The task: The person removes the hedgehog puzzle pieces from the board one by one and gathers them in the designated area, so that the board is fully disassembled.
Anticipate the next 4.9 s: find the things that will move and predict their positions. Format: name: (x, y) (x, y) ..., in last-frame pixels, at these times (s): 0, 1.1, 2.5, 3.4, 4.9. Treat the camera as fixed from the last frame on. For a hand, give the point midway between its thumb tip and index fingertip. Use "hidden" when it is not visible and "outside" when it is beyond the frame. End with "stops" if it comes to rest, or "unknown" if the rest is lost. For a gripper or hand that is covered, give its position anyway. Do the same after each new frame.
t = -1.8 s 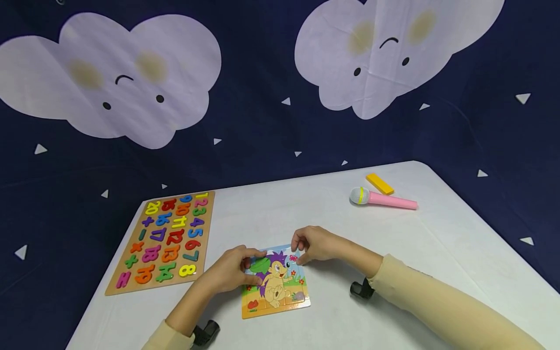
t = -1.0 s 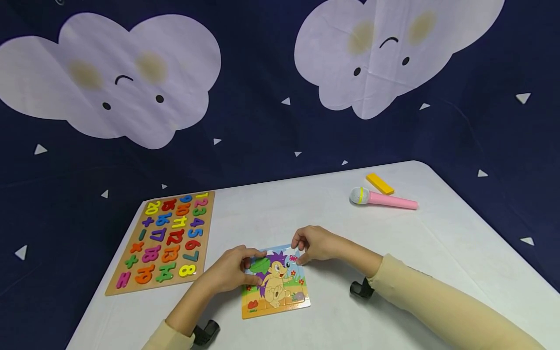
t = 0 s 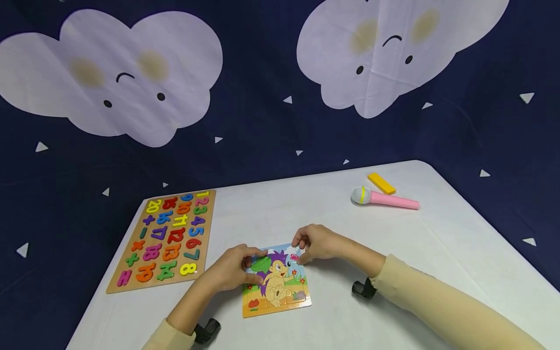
puzzle piece with pink butterfly: (291, 256) (291, 255) (297, 251) (356, 234) (379, 237)
right hand: (298, 257) (293, 259) (301, 250) (362, 234) (384, 236)

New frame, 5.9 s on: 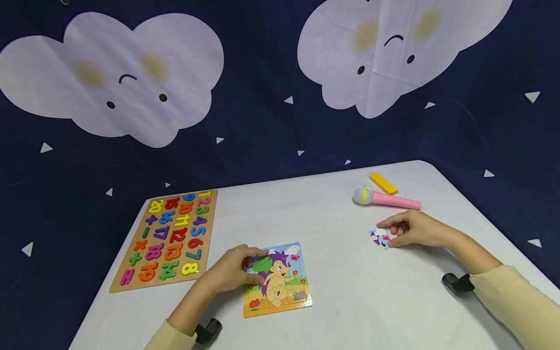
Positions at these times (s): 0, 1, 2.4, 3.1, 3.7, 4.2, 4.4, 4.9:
left hand: (268, 267) (262, 280) (259, 283) unknown
right hand: (386, 237) (339, 239) (279, 260) (279, 262) (278, 262) (278, 262) (277, 262) (281, 258)

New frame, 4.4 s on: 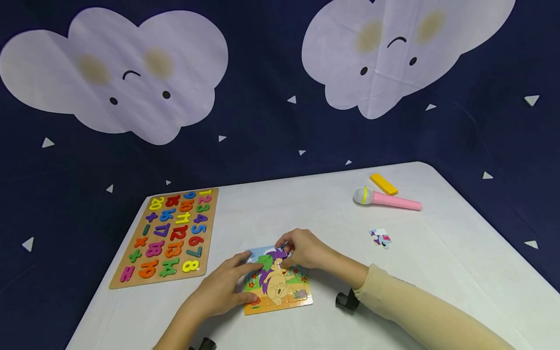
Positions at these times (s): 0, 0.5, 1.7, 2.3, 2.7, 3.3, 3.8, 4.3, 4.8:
puzzle piece with purple hedgehog spikes: (275, 257) (277, 254) (325, 240) (341, 238) stops
right hand: (278, 260) (282, 256) (330, 241) (345, 238) stops

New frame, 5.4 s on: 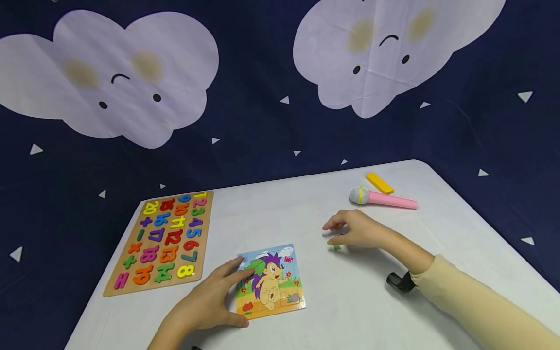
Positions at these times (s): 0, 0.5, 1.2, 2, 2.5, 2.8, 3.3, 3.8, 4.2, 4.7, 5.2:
puzzle piece with green tree and blue sky: (251, 262) (251, 262) (251, 262) (251, 262) (249, 263) (249, 263) (249, 262) (250, 262) (251, 261) (260, 255) (283, 246)
left hand: (254, 299) (246, 280) (245, 274) stops
right hand: (328, 238) (293, 249) (261, 259) (252, 266) (251, 267) (252, 268) (251, 268) (253, 265) (254, 264) (266, 257) (287, 247)

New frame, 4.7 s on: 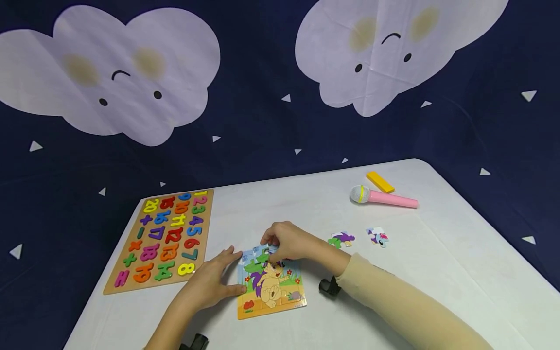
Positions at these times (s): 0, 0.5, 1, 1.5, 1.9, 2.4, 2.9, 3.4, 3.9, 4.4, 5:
puzzle piece with green tree and blue sky: (261, 254) (284, 245) (302, 240) (308, 243) (309, 245) (309, 245) (309, 245) (308, 245) (310, 246) (310, 246) hidden
right hand: (266, 256) (288, 246) (307, 242) (313, 243) (313, 245) (314, 245) (314, 246) (314, 245) (314, 245) (300, 257) (290, 275)

